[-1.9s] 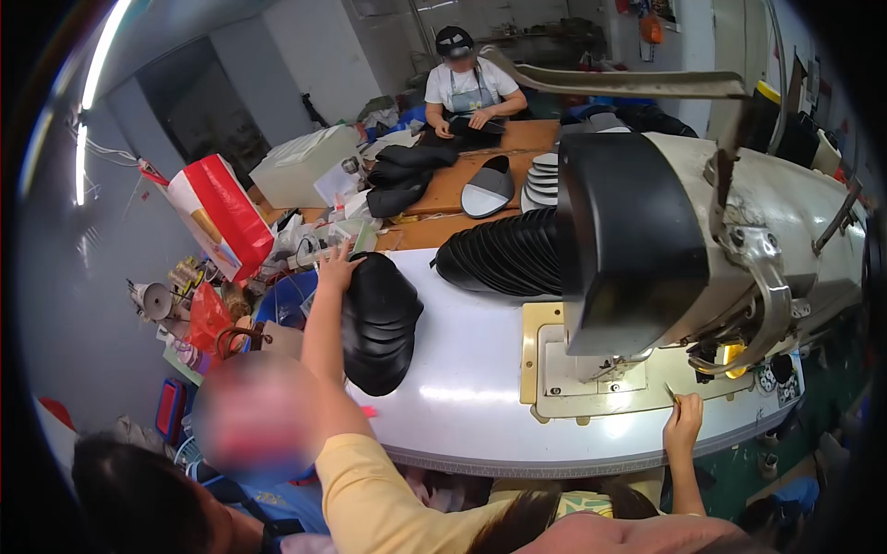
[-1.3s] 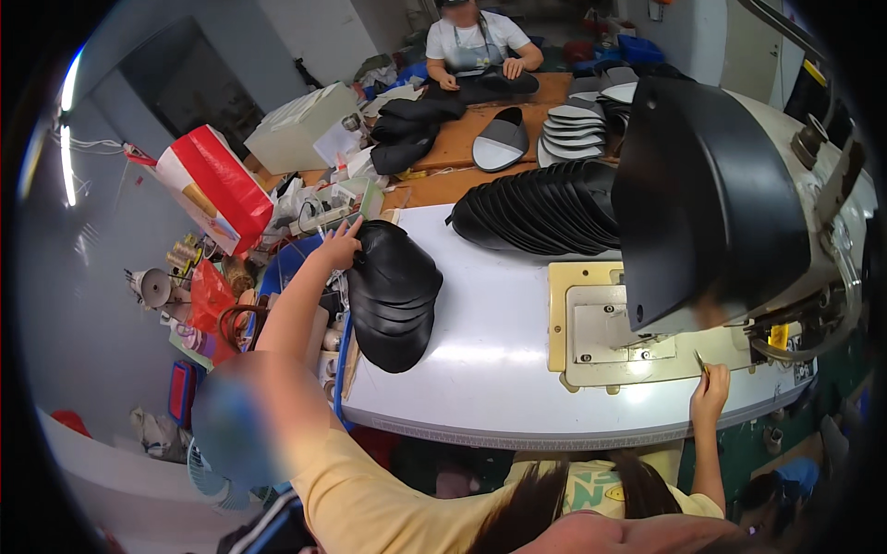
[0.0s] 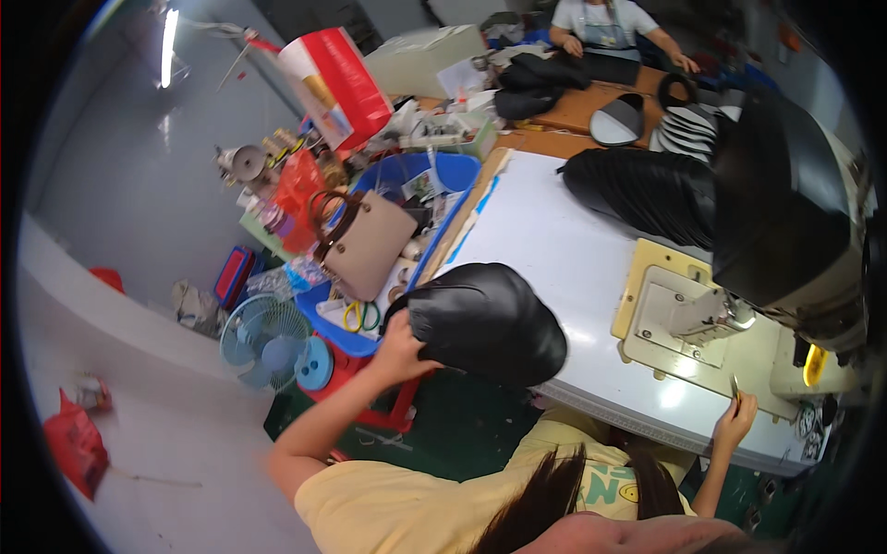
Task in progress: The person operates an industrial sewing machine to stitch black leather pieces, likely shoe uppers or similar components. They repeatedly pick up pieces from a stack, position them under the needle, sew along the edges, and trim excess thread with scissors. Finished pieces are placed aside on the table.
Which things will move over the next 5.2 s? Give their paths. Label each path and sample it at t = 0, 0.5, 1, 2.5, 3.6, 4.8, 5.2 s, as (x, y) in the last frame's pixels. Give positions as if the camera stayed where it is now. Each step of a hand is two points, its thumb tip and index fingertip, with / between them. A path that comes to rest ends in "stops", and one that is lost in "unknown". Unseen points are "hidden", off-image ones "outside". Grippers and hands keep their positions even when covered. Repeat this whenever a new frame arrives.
stack of black leather shoe uppers: (485, 323) (490, 300) (474, 267) (523, 233) stops
black leather shoe upper: hidden hidden hidden (650, 338) (649, 327) (644, 330) (632, 338)
small thread scissors: (735, 391) (739, 388) (738, 385) (665, 376) (663, 374) (672, 357) (735, 396)
left hand: (440, 364)/(441, 329) (463, 336)/(442, 326) (495, 314)/(459, 286) (618, 365)/(616, 350) (621, 348)/(623, 353) (615, 353)/(614, 356) (605, 335)/(611, 344)
right hand: (737, 400)/(740, 395) (741, 397)/(743, 390) (741, 396)/(744, 390) (648, 374)/(644, 377) (640, 362)/(641, 361) (645, 346)/(645, 347) (635, 334)/(635, 324)

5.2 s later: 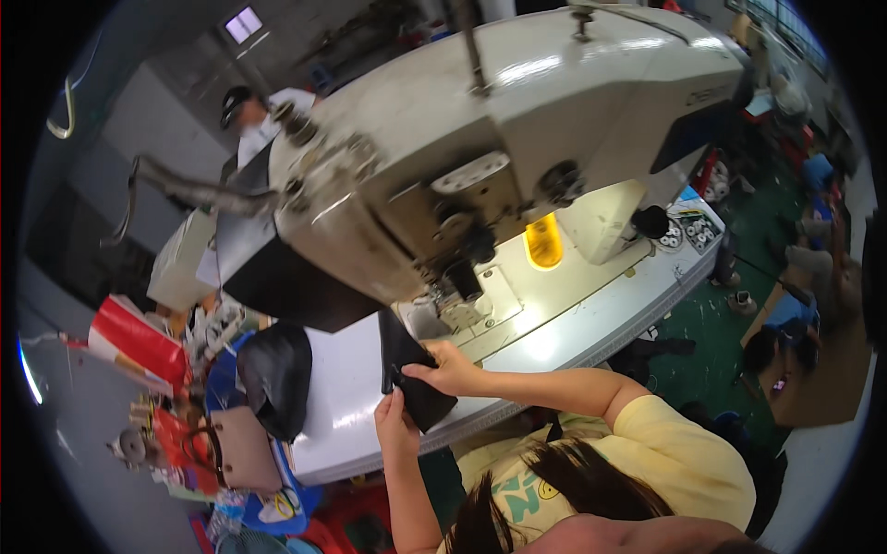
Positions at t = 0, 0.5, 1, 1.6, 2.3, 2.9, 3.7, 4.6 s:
black leather shoe upper: (413, 371) (392, 364) (401, 347) (407, 355) (404, 357) stops
small thread scissors: (509, 342) (624, 305) (686, 187) (668, 302) (684, 262) (705, 186) hidden hidden
left hand: (394, 387)/(408, 387) (373, 368)/(384, 372) (383, 338)/(391, 345) (413, 376)/(409, 382) (408, 379)/(405, 386) (408, 379)/(403, 385) (409, 381)/(406, 386) (415, 379)/(412, 387)
right hand: (405, 371)/(401, 363) (553, 284)/(578, 285) (649, 161)/(631, 87) (644, 294)/(641, 286) (625, 204)/(612, 204) (651, 161)/(632, 133) (588, 220)/(577, 207) (587, 214)/(589, 217)

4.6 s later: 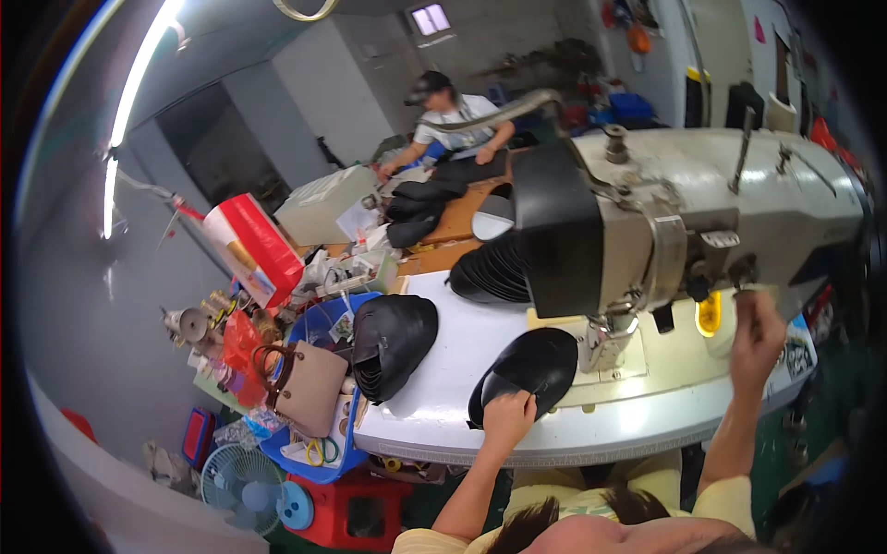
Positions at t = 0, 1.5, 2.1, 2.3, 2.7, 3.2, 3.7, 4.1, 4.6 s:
black leather shoe upper: (527, 374) (535, 374) (526, 371) (532, 352) (570, 347) (596, 361) stops
small thread scissors: hidden (758, 298) (733, 327) (750, 331) (658, 381) (644, 371) (638, 374) stops
left hand: (532, 397)/(525, 403) (528, 396)/(520, 400) (515, 391)/(507, 398) (521, 338)/(516, 346) (564, 309)/(566, 285) (574, 330)/(576, 314) (587, 336)/(584, 326) stops
right hand: (745, 299)/(745, 302) (752, 302)/(764, 304) (713, 284)/(741, 288) (736, 288)/(752, 300) (664, 353)/(655, 333) (647, 358)/(636, 331) (641, 360)/(633, 332) (638, 365)/(633, 335) (639, 363)/(634, 339)

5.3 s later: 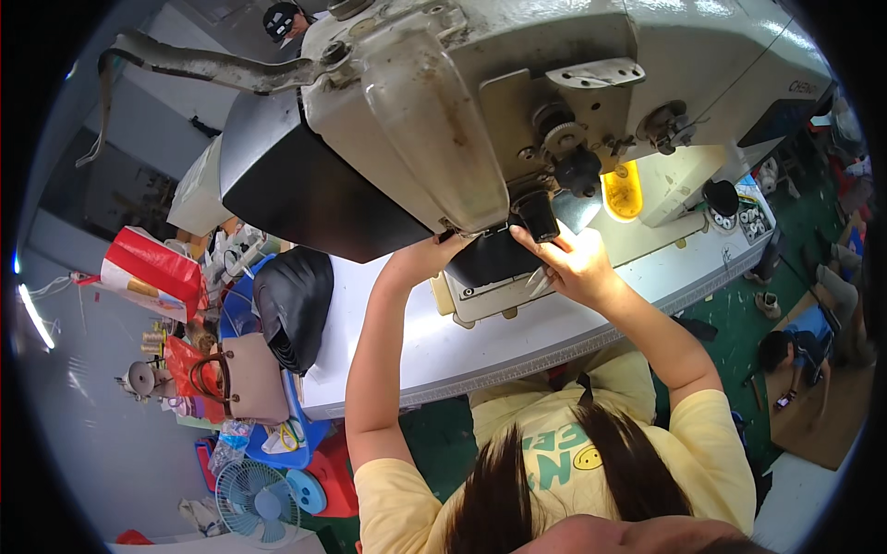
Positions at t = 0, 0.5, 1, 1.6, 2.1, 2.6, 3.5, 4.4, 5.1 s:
black leather shoe upper: (492, 259) (491, 257) (489, 254) (485, 254) (517, 277) (524, 281) (519, 272) (519, 271) (521, 261)
small thread scissors: (541, 280) (541, 279) (539, 278) (533, 282) (567, 267) (570, 267) (572, 256) (572, 231) (574, 213)
left hand: (468, 237)/(467, 214) (467, 237)/(467, 211) (468, 227)/(467, 212) (460, 224)/(452, 203) (493, 254)/(499, 278) (500, 260)/(501, 284) (499, 258)/(491, 286) (501, 271)/(490, 295) (493, 263)/(495, 270)
right hand: (547, 257)/(522, 231) (547, 258)/(528, 234) (548, 258)/(524, 233) (544, 265)/(518, 236) (538, 282)/(553, 290) (541, 288)/(552, 290) (537, 276)/(555, 277) (530, 246)/(556, 254) (535, 222)/(549, 214)

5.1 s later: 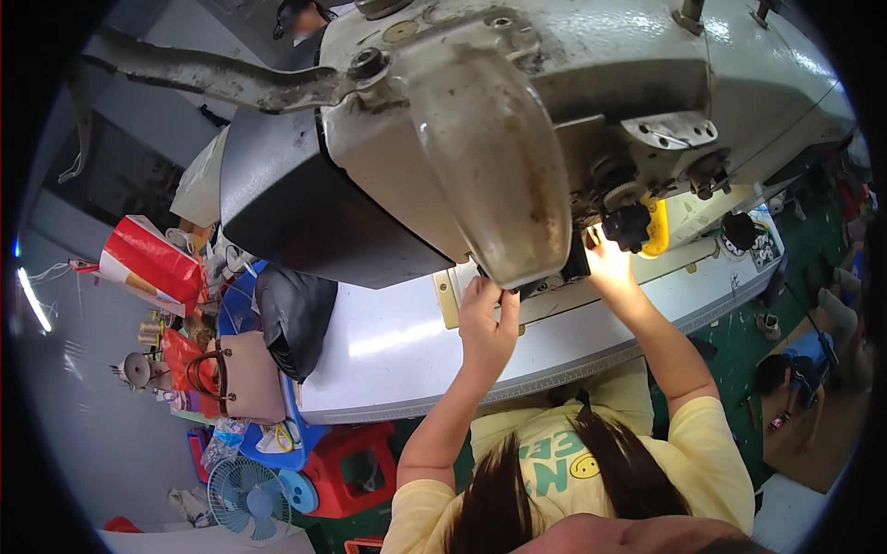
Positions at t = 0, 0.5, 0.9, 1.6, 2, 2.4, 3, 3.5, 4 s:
black leather shoe upper: (536, 284) (525, 300) (527, 299) (524, 293) (522, 296) (519, 291) (526, 292) (535, 297) (532, 298)
small thread scissors: (593, 238) (553, 330) (556, 332) (554, 312) (547, 303) (550, 297) (555, 271) (555, 266) hidden
left hand: (507, 285)/(508, 291) (508, 280)/(524, 286) (511, 280)/(522, 279) (515, 281)/(516, 292) (512, 278)/(516, 293) (514, 286)/(507, 309) (511, 273)/(511, 287) (515, 278)/(518, 299) (508, 266)/(511, 292)
right hand: (554, 245)/(568, 237) (564, 306)/(532, 282) (564, 307)/(535, 286) (559, 289)/(546, 277) (560, 288)/(547, 271) (560, 281)/(557, 271) (563, 257)/(562, 252) (566, 248)/(560, 239) (561, 236)/(565, 230)

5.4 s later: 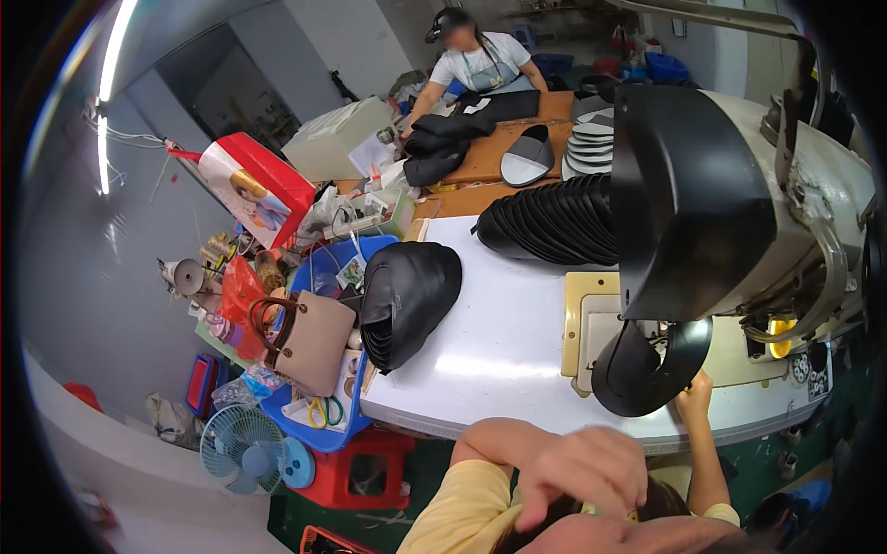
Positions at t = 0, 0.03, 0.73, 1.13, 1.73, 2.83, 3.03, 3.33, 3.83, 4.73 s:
left hand: (563, 505)/(609, 501) (555, 524)/(603, 520) (547, 540)/(587, 525) (569, 535)/(582, 520) (609, 527)/(599, 526) (624, 512)/(613, 512) (623, 510)/(608, 511) (619, 514)/(607, 513) (557, 541)/(591, 527) (607, 531)/(604, 518)

